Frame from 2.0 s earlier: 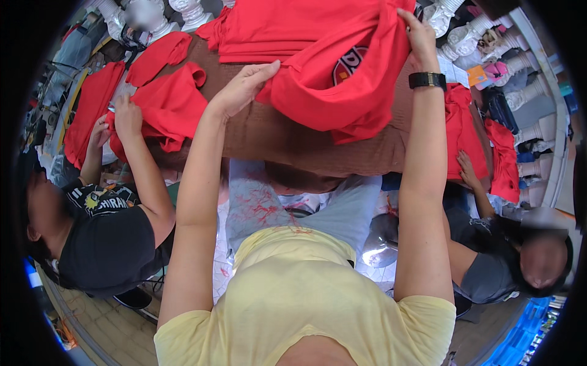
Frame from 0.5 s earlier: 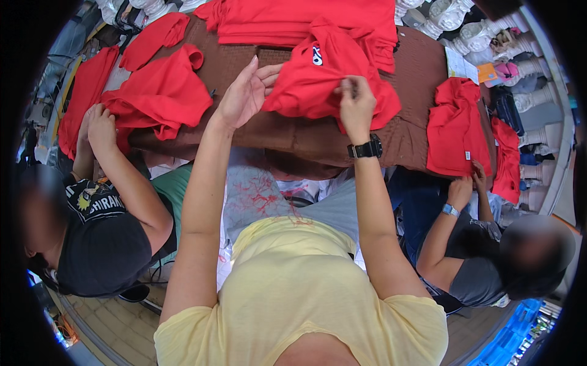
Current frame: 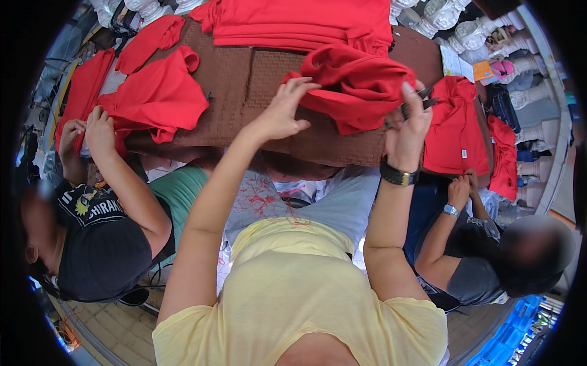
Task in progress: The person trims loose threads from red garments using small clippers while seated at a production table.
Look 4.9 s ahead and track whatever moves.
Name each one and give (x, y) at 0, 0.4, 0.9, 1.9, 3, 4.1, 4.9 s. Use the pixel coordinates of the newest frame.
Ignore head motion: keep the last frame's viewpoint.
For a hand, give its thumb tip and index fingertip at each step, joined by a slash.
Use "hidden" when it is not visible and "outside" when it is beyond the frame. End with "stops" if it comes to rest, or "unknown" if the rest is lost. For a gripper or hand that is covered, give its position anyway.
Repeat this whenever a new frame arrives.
red T-shirt: (356, 87) (329, 35) (284, 42) (304, 73) (306, 71) (302, 76) (298, 77)
small dark thread clippers: (418, 102) hidden hidden (359, 155) (349, 150) (336, 151) (294, 144)
left hand: (308, 116)/(313, 89) (241, 0)/outside (347, 115)/(354, 91) (339, 153)/(337, 146) (323, 125)/(320, 126) (280, 119)/(276, 104) (280, 120)/(278, 121)
right hand: (402, 86)/(403, 82) (400, 3)/(403, 10) (392, 7)/(395, 18) (345, 146)/(346, 141) (331, 140)/(334, 141) (320, 145)/(325, 138) (297, 129)/(284, 146)

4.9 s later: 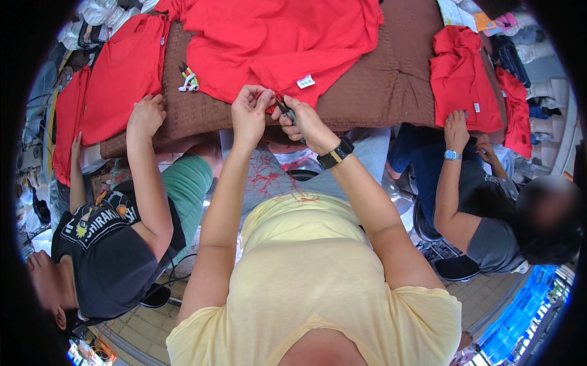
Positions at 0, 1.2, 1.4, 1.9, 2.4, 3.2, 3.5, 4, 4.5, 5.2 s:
small dark thread clippers: (287, 113) (315, 109) (299, 120) (297, 120) (306, 119) (298, 110) (287, 111) (303, 113) (304, 122) (306, 133)
left hand: (268, 89)/(266, 91) (277, 99)/(274, 96) (277, 107)/(276, 106) (283, 118)/(282, 117) (278, 97)/(271, 98) (271, 98)/(271, 99) (273, 102)/(272, 103) (279, 102)/(273, 98) stops
right hand: (287, 96)/(276, 116) (294, 110)/(302, 106) (297, 105)/(290, 123) (294, 103)/(293, 125) (294, 116)/(302, 107) (297, 95)/(290, 117) (287, 95)/(284, 122) (306, 97)/(293, 114) (291, 116)/(293, 114) (296, 132)/(302, 129)

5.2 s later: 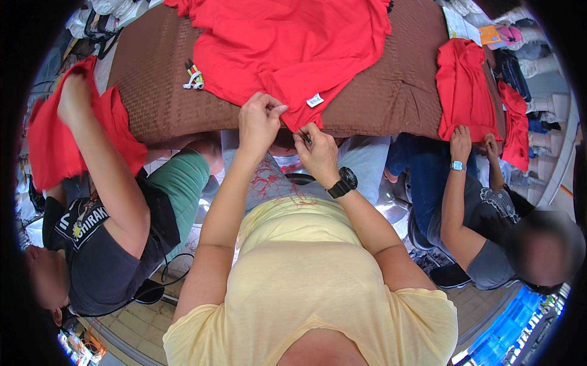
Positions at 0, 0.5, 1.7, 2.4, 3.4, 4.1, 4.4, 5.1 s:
small dark thread clippers: (306, 139) (310, 140) (310, 84) (312, 79) (317, 129) (354, 107) (361, 112) (346, 138)
left hand: (281, 108)/(276, 105) (279, 110)/(274, 110) (270, 87)/(263, 76) (279, 93)/(271, 76) (285, 112)/(271, 91) (308, 85)/(307, 88) (335, 104)/(335, 91) (338, 112)/(339, 113)
right hand: (297, 137)/(303, 135) (298, 137)/(304, 136) (295, 79)/(298, 79) (289, 77)/(292, 81) (304, 119)/(308, 114) (339, 99)/(335, 102) (347, 103)/(342, 106) (355, 119)/(334, 134)

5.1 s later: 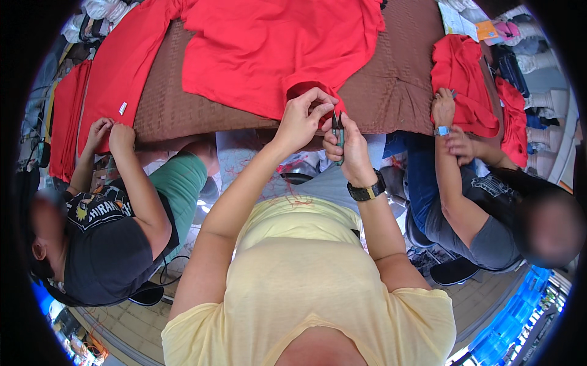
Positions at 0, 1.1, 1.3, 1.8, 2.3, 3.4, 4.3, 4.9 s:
red T-shirt: (278, 48) (276, 53) (276, 53) (276, 51) (279, 43) (278, 70) (277, 70) (279, 50)
small dark thread clippers: (338, 130) (331, 131) (332, 132) (347, 122) (377, 75) (343, 135) (345, 139) (371, 93)
left hand: (329, 105)/(330, 106) (320, 120)/(321, 120) (322, 121)/(323, 121) (304, 101)/(298, 85) (224, 24)/(218, 16) (307, 132)/(310, 124) (296, 174)/(297, 170) (328, 51)/(325, 50)
right hand: (346, 111)/(326, 127) (335, 115)/(327, 134) (335, 114)/(328, 132) (337, 113)/(341, 116) (360, 67)/(362, 77) (327, 126)/(328, 132) (330, 136)/(334, 132) (361, 82)/(356, 89)

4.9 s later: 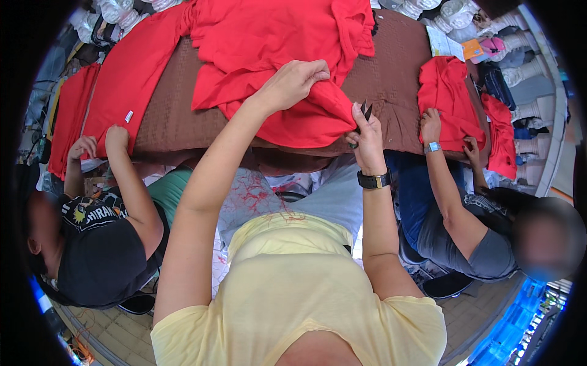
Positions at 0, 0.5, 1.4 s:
small dark thread clippers: (364, 116) (349, 108) (326, 136)
left hand: (325, 76)/(322, 74) (309, 86)/(307, 76) (318, 110)/(318, 112)
right hand: (355, 106)/(350, 112) (338, 102)/(331, 101) (333, 125)/(318, 141)

